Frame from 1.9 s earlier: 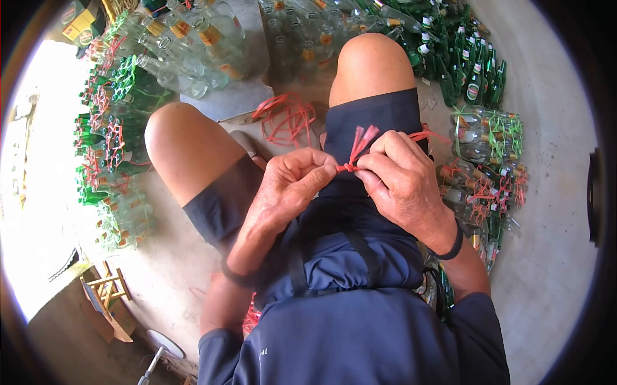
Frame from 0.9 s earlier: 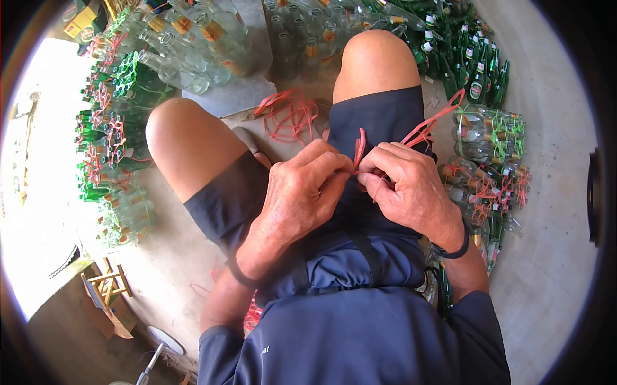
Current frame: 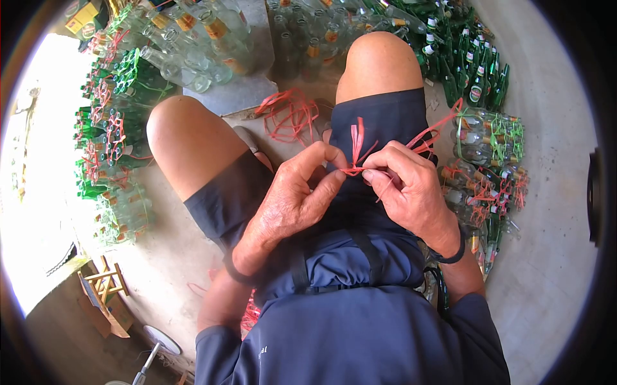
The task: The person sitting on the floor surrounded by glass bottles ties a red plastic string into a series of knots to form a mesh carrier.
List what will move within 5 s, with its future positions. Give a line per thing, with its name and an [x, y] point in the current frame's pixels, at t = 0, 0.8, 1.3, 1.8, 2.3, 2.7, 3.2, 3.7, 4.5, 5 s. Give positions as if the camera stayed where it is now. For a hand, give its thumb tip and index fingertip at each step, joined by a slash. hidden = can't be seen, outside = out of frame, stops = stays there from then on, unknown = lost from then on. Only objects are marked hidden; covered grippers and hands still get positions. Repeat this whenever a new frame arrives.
right hand: [371, 171]/[375, 170] [364, 178]/[368, 169] [358, 173]/[361, 164] [363, 162]/[366, 163] [380, 154]/[377, 159] [397, 149]/[388, 150] [388, 153]/[385, 149] [369, 192]/[375, 182] [364, 174]/[365, 172] [362, 174]/[362, 174]

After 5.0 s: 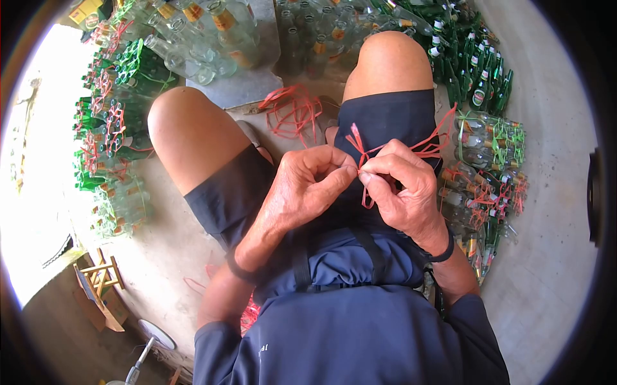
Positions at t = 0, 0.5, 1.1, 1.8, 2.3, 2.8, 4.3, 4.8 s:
red plastic string: [362, 162] [362, 162] [360, 171] [360, 167] [364, 172] [367, 171] [370, 179] [367, 178]
left hand: [350, 170]/[348, 174] [345, 171]/[344, 175] [343, 163]/[343, 171] [348, 170]/[346, 177] [347, 160]/[348, 171] [357, 173]/[357, 175] [346, 160]/[349, 168] [334, 148]/[338, 154]
right hand: [369, 172]/[369, 172] [368, 172]/[368, 172] [366, 179]/[369, 176] [364, 178]/[368, 175] [373, 176]/[372, 178] [371, 173]/[374, 176] [379, 187]/[382, 185] [384, 185]/[382, 183]

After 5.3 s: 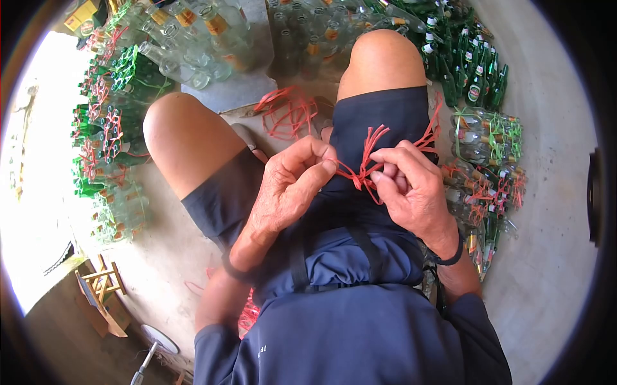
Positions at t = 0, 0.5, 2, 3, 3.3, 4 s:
left hand: [332, 163]/[332, 165] [329, 169]/[332, 171] [346, 175]/[349, 172] [347, 171]/[346, 172] [347, 162]/[349, 168] [339, 154]/[340, 159]
right hand: [380, 174]/[381, 166] [385, 169]/[388, 166] [375, 176]/[373, 170] [376, 180]/[374, 173] [372, 183]/[372, 178] [364, 211]/[374, 206]

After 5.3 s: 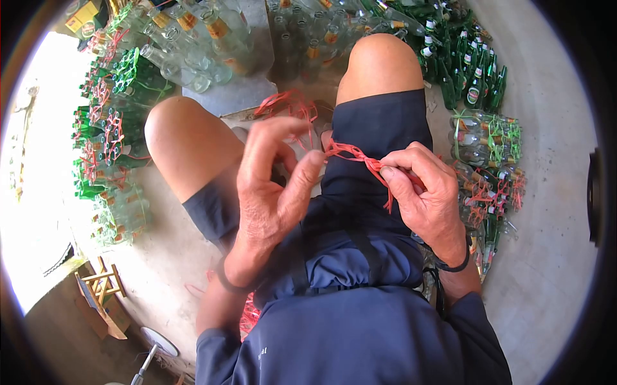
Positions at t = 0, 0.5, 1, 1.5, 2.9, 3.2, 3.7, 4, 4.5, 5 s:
red plastic string: [371, 166] [370, 179] [370, 176] [371, 179] [357, 161] [355, 163] [352, 166] [350, 163] [353, 165] [352, 168]
left hand: [318, 155]/[306, 127] [357, 173]/[357, 167] [347, 158]/[343, 161] [353, 170]/[353, 164] [357, 175]/[351, 172] [349, 170]/[345, 167] [339, 166]/[337, 172] [343, 170]/[341, 171] [342, 171]/[338, 172] [339, 169]/[337, 160]
right hand: [388, 166]/[389, 168] [386, 174]/[387, 168] [391, 185]/[392, 182] [388, 173]/[389, 160] [366, 166]/[368, 170] [364, 170]/[367, 176] [372, 164]/[373, 168] [360, 170]/[361, 169] [366, 163]/[368, 165] [364, 170]/[364, 170]

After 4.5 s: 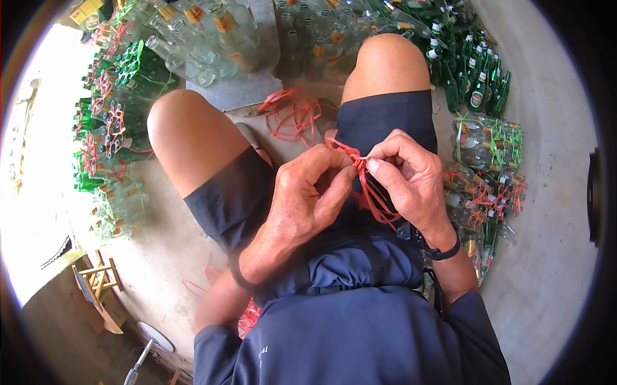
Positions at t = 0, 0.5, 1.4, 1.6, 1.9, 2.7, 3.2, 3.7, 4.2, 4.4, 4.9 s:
red plastic string: [360, 164] [359, 167] [353, 169] [352, 171] [354, 172] [359, 172] [356, 173] [350, 173] [350, 171] [352, 169] [355, 168]
left hand: [349, 169]/[345, 170] [346, 167]/[344, 158] [334, 156]/[338, 161] [331, 151]/[334, 156] [332, 153]/[336, 159] [333, 150]/[336, 159] [328, 151]/[333, 158] [326, 149]/[331, 155] [326, 147]/[331, 154] [328, 147]/[331, 151] [332, 150]/[335, 153]
right hand: [373, 162]/[375, 164] [371, 169]/[371, 169] [373, 171]/[372, 168] [374, 176]/[370, 174] [366, 179]/[368, 171] [376, 183]/[380, 180] [367, 211]/[375, 203] [378, 227]/[386, 223] [380, 251]/[379, 243] [374, 259]/[378, 234] [374, 186]/[378, 176]

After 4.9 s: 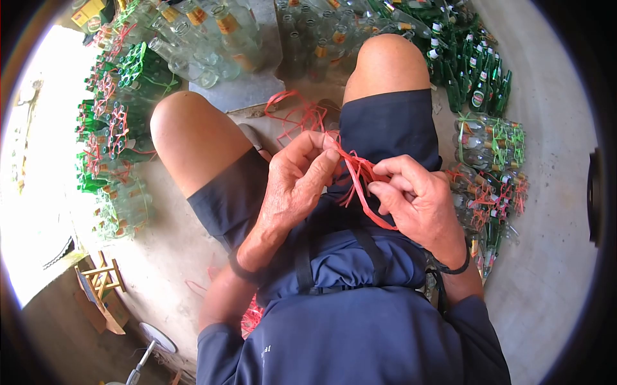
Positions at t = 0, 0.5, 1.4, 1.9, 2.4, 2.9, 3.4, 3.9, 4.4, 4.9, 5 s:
red plastic string: [357, 167] [359, 165] [358, 165] [363, 167] [362, 169] [356, 165] [360, 163] [374, 159] [372, 162] [364, 167] [364, 168]
left hand: [335, 149]/[337, 152] [339, 153]/[342, 153] [337, 156]/[335, 158] [338, 158]/[335, 161] [340, 160]/[337, 161] [347, 163]/[345, 164] [339, 154]/[341, 147] [349, 169]/[344, 164] [363, 166]/[361, 163] [354, 167]/[358, 175] [354, 168]/[357, 176]
right hand: [376, 184]/[380, 175] [376, 172]/[381, 169] [416, 136]/[408, 142] [465, 127]/[453, 126] [447, 141]/[447, 122] [366, 170]/[367, 161] [372, 165]/[373, 169] [387, 158]/[381, 163] [379, 163]/[375, 167] [373, 166]/[379, 165] [375, 165]/[380, 165]

